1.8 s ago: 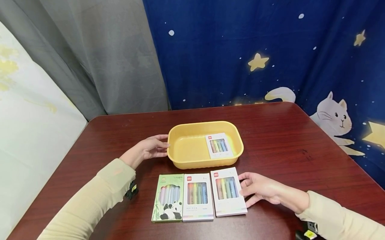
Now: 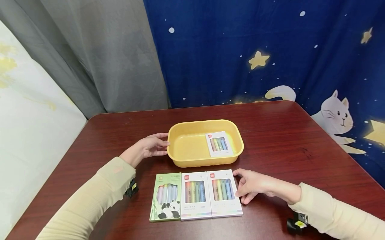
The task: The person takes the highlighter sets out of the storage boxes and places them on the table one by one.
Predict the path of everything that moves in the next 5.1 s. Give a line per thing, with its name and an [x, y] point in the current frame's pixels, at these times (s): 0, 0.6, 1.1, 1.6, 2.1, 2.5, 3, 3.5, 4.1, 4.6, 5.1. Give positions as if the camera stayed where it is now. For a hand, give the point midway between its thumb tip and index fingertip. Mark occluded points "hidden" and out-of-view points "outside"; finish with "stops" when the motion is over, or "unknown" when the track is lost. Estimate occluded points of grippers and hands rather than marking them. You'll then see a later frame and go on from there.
white box of pastel highlighters: [219, 145] [219, 145] [219, 145] [219, 145] [219, 145] [219, 145] [209, 145] [197, 146] [188, 146] stops
right hand: [230, 186] [231, 172] [224, 143] [215, 125] [217, 121] [215, 125] [207, 126] [199, 126] [190, 131] stops

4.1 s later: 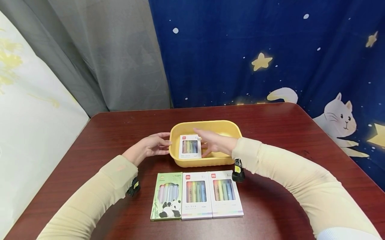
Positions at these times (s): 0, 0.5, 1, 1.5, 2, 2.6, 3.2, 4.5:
white box of pastel highlighters: [190, 147] [190, 147] [190, 145] [189, 144] [189, 143] [195, 137] [208, 133] [250, 155]
right hand: [192, 132] [190, 130] [190, 133] [188, 143] [191, 143] [197, 133] [213, 128] [254, 150]

